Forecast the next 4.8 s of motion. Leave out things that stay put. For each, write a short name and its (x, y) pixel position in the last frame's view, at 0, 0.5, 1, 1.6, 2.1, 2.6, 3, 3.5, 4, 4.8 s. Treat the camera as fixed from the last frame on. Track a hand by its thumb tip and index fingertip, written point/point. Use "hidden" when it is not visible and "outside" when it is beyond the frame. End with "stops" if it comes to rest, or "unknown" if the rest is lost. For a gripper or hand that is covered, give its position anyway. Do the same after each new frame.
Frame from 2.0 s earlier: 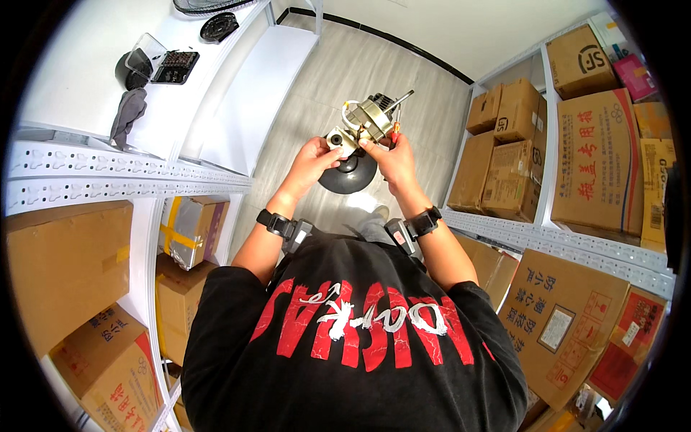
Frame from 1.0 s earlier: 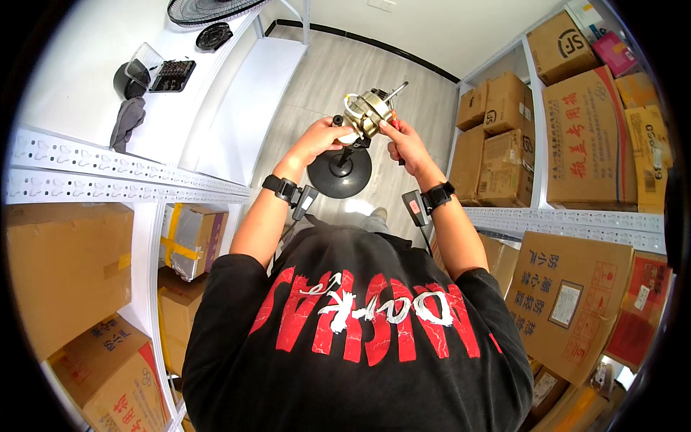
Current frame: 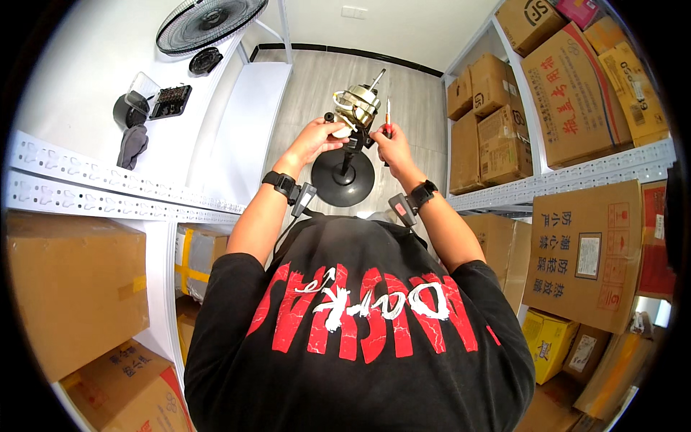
pedestal fan with exposed motor: (357, 108) (360, 103) (359, 101) (375, 92) (387, 87) (389, 91) (391, 80) (391, 86) stops
red and black screwdriver: (388, 129) (403, 121) (398, 120) (407, 110) (419, 106) (422, 107) (422, 95) (420, 101) stops
left hand: (342, 122)/(345, 126) (352, 120)/(353, 123) (347, 135)/(340, 95) (363, 127)/(359, 108) (381, 120)/(377, 105) (384, 124)/(380, 111) (386, 110)/(379, 101) (385, 113)/(377, 107) (385, 112)/(377, 111) (383, 108)/(371, 93)
right hand: (370, 132)/(380, 132) (389, 125)/(392, 128) (385, 128)/(387, 123) (400, 106)/(395, 109) (401, 106)/(407, 104) (402, 107)/(408, 107) (403, 93)/(410, 97) (402, 103)/(407, 105) stops

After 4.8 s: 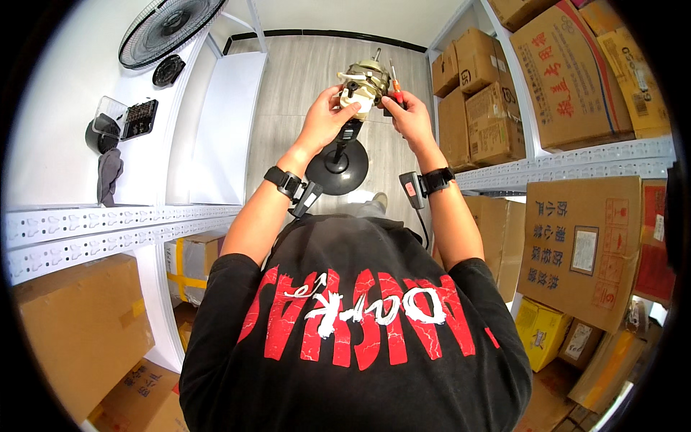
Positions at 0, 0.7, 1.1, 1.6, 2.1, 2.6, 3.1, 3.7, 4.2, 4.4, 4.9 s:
pedestal fan with exposed motor: (364, 84) (367, 77) (369, 71) (373, 64) (372, 80) (370, 93) (366, 97) (359, 96) stops
red and black screwdriver: (397, 95) (399, 79) (401, 75) (406, 72) (415, 100) (432, 115) (429, 121) (320, 146) (211, 161) (201, 145) (211, 111)
left hand: (359, 104)/(345, 87) (360, 98)/(348, 76) (361, 89)/(340, 66) (368, 84)/(348, 60) (372, 104)/(357, 76) (370, 122)/(352, 94) (354, 129)/(340, 100) (209, 154)/(209, 146) (167, 173)/(160, 167) (156, 157)/(146, 150) (147, 136)/(146, 138)
right hand: (380, 99)/(385, 101) (380, 84)/(390, 85) (385, 75)/(387, 82) (398, 70)/(393, 78) (411, 94)/(406, 103) (414, 119)/(424, 125) (411, 128)/(419, 131) (310, 167)/(300, 154) (214, 174)/(209, 159) (208, 157)/(206, 148) (220, 117)/(218, 112)

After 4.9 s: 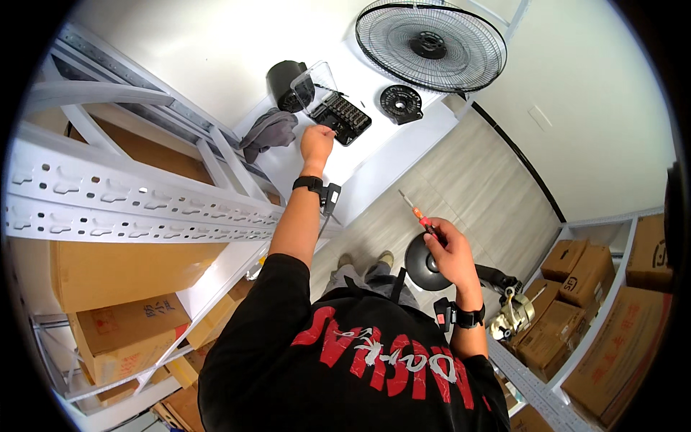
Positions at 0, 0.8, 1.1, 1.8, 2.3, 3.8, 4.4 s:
red and black screwdriver: (424, 220) (435, 215) (430, 219) (475, 381) (455, 390) (466, 358) (461, 357)
small metal screw: hidden hidden hidden hidden (460, 358) (450, 337) (441, 336)
left hand: (333, 132)/(329, 132) (333, 125)/(330, 126) (323, 119)/(323, 121) (421, 292)/(425, 288) (456, 354)/(461, 355) (446, 334)/(450, 334) (433, 336)/(437, 334)
right hand: (428, 237)/(428, 225) (438, 230)/(439, 218) (433, 233)/(435, 220) (469, 381)/(476, 378) (448, 396)/(460, 391) (469, 366)/(471, 357) (464, 365)/(467, 357)

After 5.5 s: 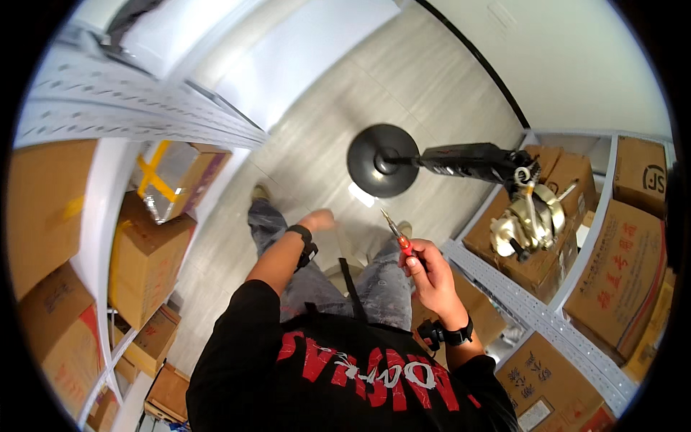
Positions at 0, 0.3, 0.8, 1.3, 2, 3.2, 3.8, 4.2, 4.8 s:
red and black screwdriver: (405, 245) (402, 223) (406, 209) (410, 202) (428, 219) (438, 214) (440, 220) (446, 266) (493, 283)
beige plastic stool: (343, 276) (344, 271) (330, 247) (317, 195) hidden hidden hidden hidden hidden
small metal screw: (382, 211) (388, 195) (395, 183) (407, 166) (439, 181) (450, 177) (460, 207) (467, 227) (530, 242)
left hand: (339, 228)/(332, 220) (350, 276)/(339, 275) (343, 242)/(331, 242) (340, 170)/(335, 164) outside outside (311, 10)/outside (477, 208)/(517, 167) (494, 231)/(543, 156)
right hand: (407, 259)/(404, 247) (403, 232)/(400, 222) (406, 218)/(402, 207) (407, 211)/(406, 201) (423, 227)/(424, 216) (433, 221)/(433, 211) (437, 224)/(436, 213) (438, 274)/(443, 263) (480, 292)/(497, 284)

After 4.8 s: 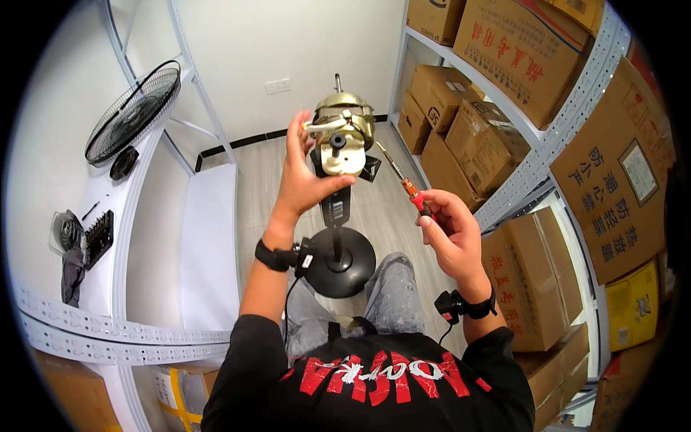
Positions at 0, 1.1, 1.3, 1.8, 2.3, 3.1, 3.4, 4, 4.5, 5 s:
pedestal fan with exposed motor: (342, 132) (341, 109) (343, 107) (345, 107) (347, 110) (343, 108) stops
red and black screwdriver: (417, 200) (416, 169) (419, 149) (407, 139) (392, 132) (370, 132) (377, 137) (369, 142) stops
small metal screw: (377, 144) (366, 120) (365, 106) (356, 105) hidden hidden hidden hidden hidden hidden
left hand: (355, 181)/(302, 111) (352, 142)/(324, 101) (357, 135)/(329, 99) (364, 134)/(333, 100) (373, 134)/(333, 104) (366, 130)/(334, 99) stops
right hand: (422, 219)/(420, 196) (425, 189)/(426, 167) (433, 169)/(433, 149) (424, 161)/(422, 139) (416, 155)/(408, 130) (382, 171)/(376, 154) (367, 156)/(391, 138) (380, 178)/(373, 159) (362, 157)/(390, 140) (383, 170)/(377, 152)

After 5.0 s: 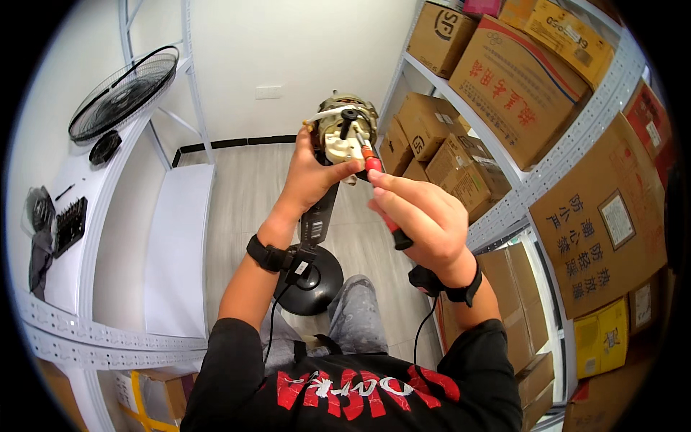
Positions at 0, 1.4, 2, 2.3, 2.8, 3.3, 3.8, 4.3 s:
red and black screwdriver: (377, 178) (389, 191) (390, 191) (397, 187) (390, 191) (398, 185) (380, 193) (390, 199)
right hand: (382, 208)/(382, 191) (370, 196)/(403, 188) (372, 201)/(396, 187) (376, 193)/(395, 182) (375, 213)/(401, 193) (385, 208)/(387, 188) (365, 199)/(381, 180) (386, 219)/(379, 194)

